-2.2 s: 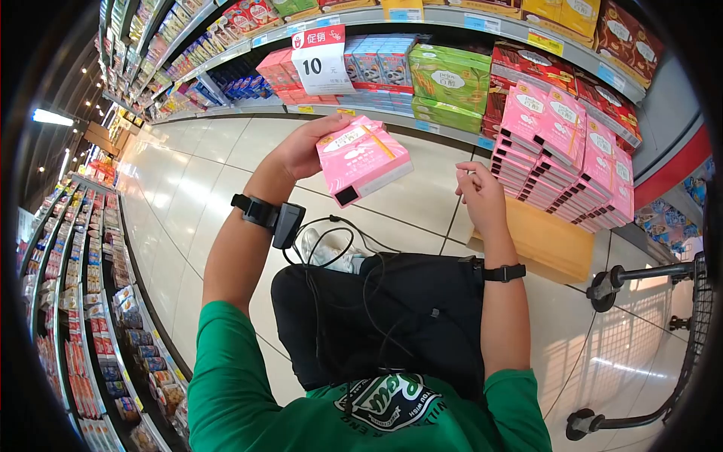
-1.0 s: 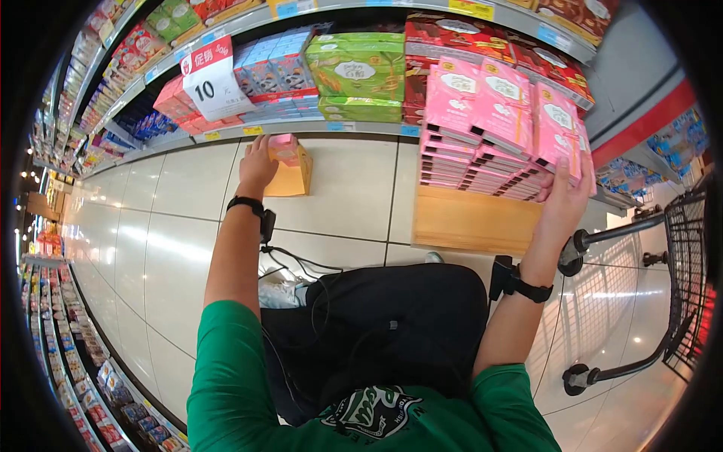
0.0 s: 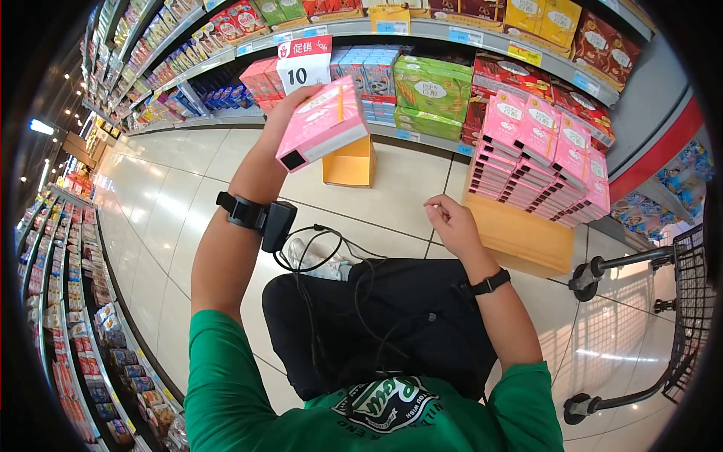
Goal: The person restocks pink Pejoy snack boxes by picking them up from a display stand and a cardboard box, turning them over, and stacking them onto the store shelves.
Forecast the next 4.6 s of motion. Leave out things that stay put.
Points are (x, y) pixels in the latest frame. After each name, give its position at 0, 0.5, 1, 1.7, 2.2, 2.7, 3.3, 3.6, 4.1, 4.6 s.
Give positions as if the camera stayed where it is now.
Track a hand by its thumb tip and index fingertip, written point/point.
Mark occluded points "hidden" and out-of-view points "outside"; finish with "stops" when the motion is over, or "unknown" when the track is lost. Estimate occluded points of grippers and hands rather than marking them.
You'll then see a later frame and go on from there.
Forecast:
pink Pejoy snack box: (323, 124) (385, 139) (493, 122) (505, 110) stops
left hand: (314, 85)/(332, 86) (377, 93)/(391, 102) (476, 95)/(479, 101) (486, 107)/(471, 110) (285, 229)/(298, 229) (290, 229)/(301, 225) (296, 231)/(304, 225) (298, 231)/(306, 224) (300, 225)/(309, 220) (317, 180)/(300, 174)
right hand: (428, 210)/(428, 207) (447, 197)/(456, 175) (502, 147)/(511, 130) (577, 232)/(596, 224) (572, 221)/(588, 210) (559, 222)/(574, 212) (549, 227)/(561, 218) (549, 224)/(562, 217) (550, 228)/(558, 220) (526, 155)/(537, 130)

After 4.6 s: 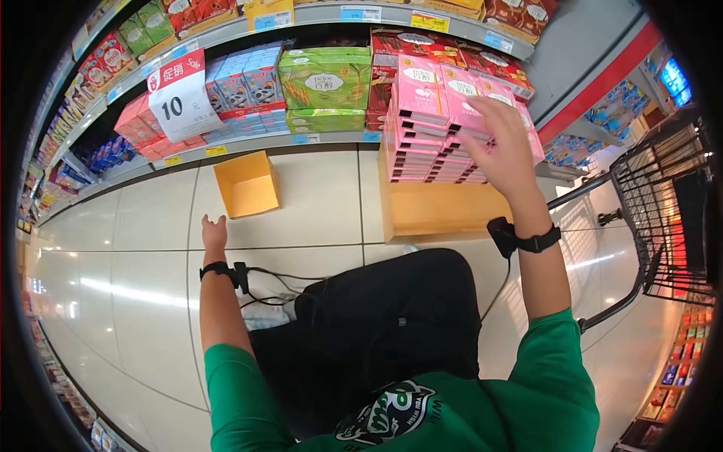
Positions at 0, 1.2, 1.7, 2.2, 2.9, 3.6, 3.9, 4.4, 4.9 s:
pink Pejoy snack box: (497, 96) (497, 96) (497, 96) (497, 96) (503, 108) (485, 148) (338, 157) (303, 198) (318, 208)
yellow cardboard display box: (247, 185) (323, 243) (312, 242) stops
pink Pejoy snack box: (462, 99) (513, 139) (299, 214) (303, 224) (280, 230) (285, 228) (272, 224) (276, 226) (286, 228)
left hand: (223, 216)/(203, 215) (299, 225)/(288, 202) (271, 237)/(270, 232) (300, 236)/(292, 224) (275, 241)/(270, 229) (277, 240)/(276, 228) (266, 231)/(266, 220) (269, 232)/(272, 221) (280, 239)/(281, 225)
right hand: (465, 133)/(474, 103) (493, 180)/(488, 158) (320, 232)/(314, 216) (313, 234)/(310, 213) (477, 116)/(505, 96) (483, 185)/(457, 153) (326, 193)/(328, 185) (316, 215)/(318, 199) (323, 211)/(326, 191)

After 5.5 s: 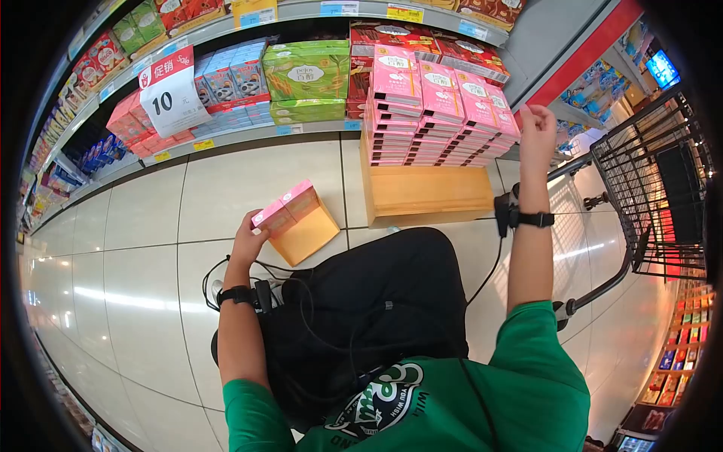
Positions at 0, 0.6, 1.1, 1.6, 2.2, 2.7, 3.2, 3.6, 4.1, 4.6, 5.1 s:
pink Pejoy snack box: (504, 113) (513, 124) (518, 94) (256, 191) (275, 217) (274, 218) (274, 219) (272, 220) (261, 225) (269, 212) (272, 212)
pink Pejoy snack box: hidden hidden hidden hidden hidden hidden (501, 121) (511, 126) (362, 151) (309, 190) (297, 196)
left hand: (268, 230)/(263, 211) (267, 230)/(256, 214) (264, 228)/(253, 212) (205, 210)/(204, 185) (270, 228)/(265, 212) (269, 226)/(261, 200) (273, 230)/(262, 199) (271, 226)/(256, 199) (237, 214)/(233, 190) (282, 210)/(275, 188) (282, 219)/(267, 196)
right hand: (523, 106)/(528, 104) (530, 137)/(523, 144) (527, 110)/(534, 114) (291, 197)/(292, 189) (308, 188)/(306, 182) (427, 117)/(420, 110) (525, 122)/(525, 133) (522, 138)/(517, 141) (351, 200)/(352, 182) (313, 212)/(313, 196) (311, 200)/(312, 185)

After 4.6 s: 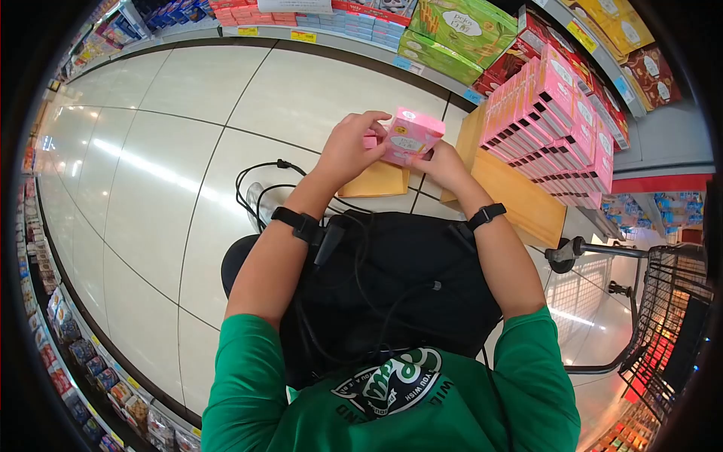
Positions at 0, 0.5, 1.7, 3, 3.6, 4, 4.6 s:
pink Pejoy snack box: (412, 137) (396, 136) stops
pink Pejoy snack box: hidden hidden (590, 198) (369, 153) (365, 144) (344, 142) (346, 144)
left hand: (385, 145)/(388, 118) (370, 152)/(366, 121) (355, 128)/(342, 108) (358, 161)/(362, 141) (369, 158)/(368, 121) (354, 162)/(363, 123) (357, 167)/(361, 126)
right hand: (407, 162)/(412, 144) (410, 149)/(416, 133) (601, 199)/(592, 201) (385, 176)/(389, 154) (430, 165)/(423, 145) (614, 198)/(618, 203) (596, 213)/(587, 212)

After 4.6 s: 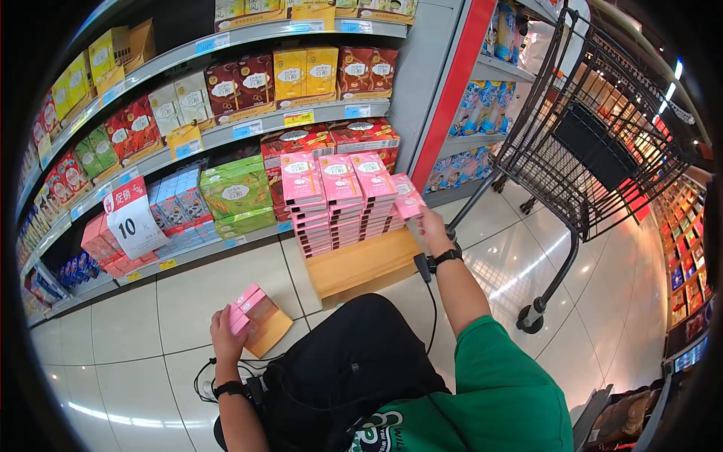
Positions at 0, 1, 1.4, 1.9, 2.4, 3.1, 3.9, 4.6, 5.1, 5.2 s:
pink Pejoy snack box: (407, 197) (261, 304) (263, 298) (257, 306) stops
pink Pejoy snack box: hidden hidden hidden hidden hidden (401, 208) (426, 232) (251, 326) (245, 333) (246, 333)
left hand: (246, 333)/(228, 307) (248, 321)/(229, 299) (255, 321)/(238, 297) (254, 320)/(233, 297) (255, 323)/(236, 297) (248, 332)/(223, 309) (223, 317)/(203, 305) (245, 335)/(237, 320) (246, 340)/(231, 307) (247, 341)/(231, 308)
right hand: (419, 205)/(415, 212) (279, 318)/(276, 307) (274, 309)/(271, 294) (271, 303)/(271, 293) (413, 193)/(415, 199) (404, 205)/(402, 213) (413, 247)/(408, 243) (276, 329)/(274, 319) (269, 344)/(262, 329) (270, 343)/(259, 328)

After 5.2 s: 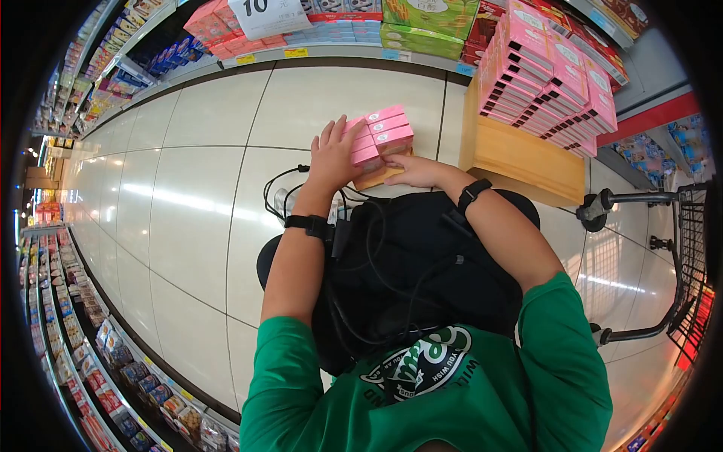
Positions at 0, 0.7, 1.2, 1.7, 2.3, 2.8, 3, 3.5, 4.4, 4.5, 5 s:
pink Pejoy snack box: hidden (593, 160) (622, 172) (533, 118) (399, 144) (396, 142) (397, 141) (395, 141) (395, 141) (395, 141) hidden
pink Pejoy snack box: hidden hidden hidden hidden hidden hidden hidden (592, 149) (611, 192) (606, 186) (400, 139)
left hand: (361, 166)/(363, 122) (371, 163)/(366, 121) (373, 166)/(361, 118) (373, 162)/(362, 115) (370, 160)/(363, 117) (377, 156)/(370, 115) (379, 157)/(371, 114) (378, 156)/(371, 114) (368, 160)/(349, 119) (368, 153)/(350, 118) (345, 132)/(338, 121)
right hand: (386, 182)/(380, 158) (595, 139)/(593, 148) (620, 197)/(613, 196) (512, 138)/(516, 120) (405, 159)/(407, 139) (405, 155)/(414, 137) (414, 152)/(421, 137) (601, 141)/(600, 144) (595, 200)/(594, 193) (583, 191)/(586, 181) (399, 161)/(398, 158)

